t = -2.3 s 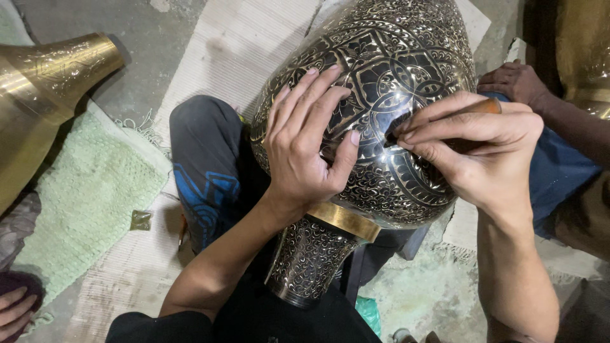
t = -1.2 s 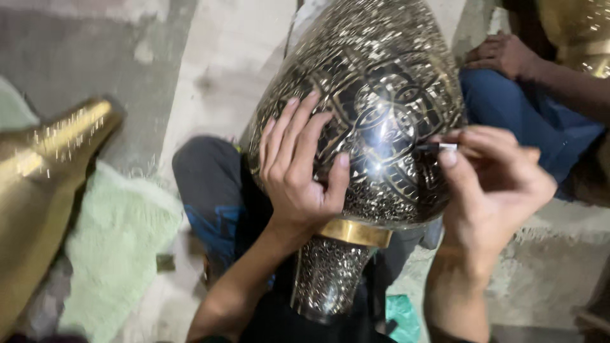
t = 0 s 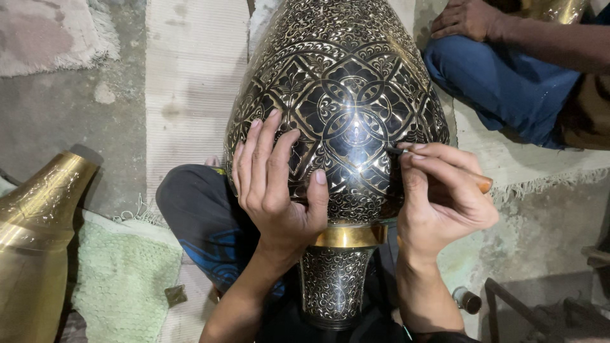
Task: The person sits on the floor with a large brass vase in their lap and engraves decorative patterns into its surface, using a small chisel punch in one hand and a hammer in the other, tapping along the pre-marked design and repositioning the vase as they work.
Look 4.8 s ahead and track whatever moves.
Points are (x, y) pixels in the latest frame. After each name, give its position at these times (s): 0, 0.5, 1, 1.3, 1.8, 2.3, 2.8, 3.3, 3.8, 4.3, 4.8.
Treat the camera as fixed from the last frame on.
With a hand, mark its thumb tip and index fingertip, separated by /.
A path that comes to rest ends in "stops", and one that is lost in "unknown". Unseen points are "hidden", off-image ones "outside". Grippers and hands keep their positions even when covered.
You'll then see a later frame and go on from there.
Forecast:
wooden-handled engraving chisel: (439, 167) (437, 173) (434, 176) (432, 178) (424, 184) (419, 187) (412, 189) (410, 187) (461, 148) (465, 156) (473, 147)
right hand: (404, 155)/(410, 160) (399, 158)/(406, 164) (395, 161)/(404, 166) (393, 162)/(401, 167) (387, 169)/(396, 173) (381, 171)/(390, 177) (377, 172)/(384, 180) (373, 174)/(381, 180) (433, 150)/(441, 156) (437, 161)/(453, 159) (451, 150)/(466, 145)

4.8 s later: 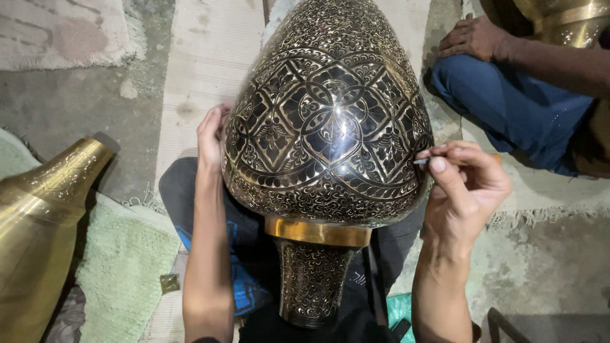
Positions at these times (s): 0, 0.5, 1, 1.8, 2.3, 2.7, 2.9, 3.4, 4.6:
black and gold engraved vase: (329, 131) (326, 127) (329, 133) (320, 130) (305, 133) (296, 133) stops
wooden-handled engraving chisel: (457, 160) (444, 136) (451, 164) (439, 132) (327, 91) (309, 89) (309, 88) (314, 91) (321, 97)
left hand: (217, 88)/(240, 84) (232, 76)/(260, 82) (239, 68)/(267, 78) (238, 121)/(228, 89) (291, 164)/(265, 124) (295, 165)/(269, 122) stops
right hand: (436, 161)/(451, 157) (438, 134)/(454, 126) (453, 154)/(461, 151) (401, 143)/(417, 130) (300, 121)/(296, 107) (290, 118)/(283, 108) (290, 117)/(282, 107) (298, 116)/(288, 110) (306, 121)/(291, 119)

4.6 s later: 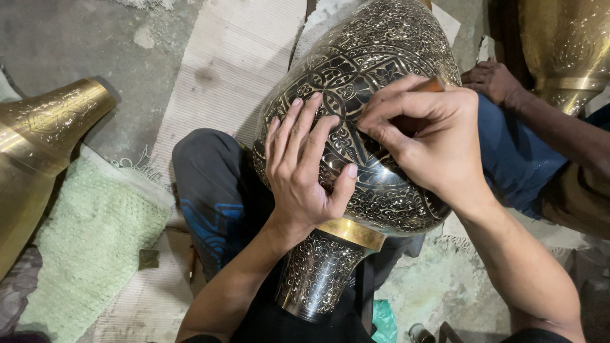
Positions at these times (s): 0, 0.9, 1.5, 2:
wooden-handled engraving chisel: (400, 105) (405, 113) (410, 123) (412, 128)
right hand: (373, 124)/(364, 119) (380, 130)/(371, 125) (383, 138)/(374, 133) (384, 145)/(378, 139)

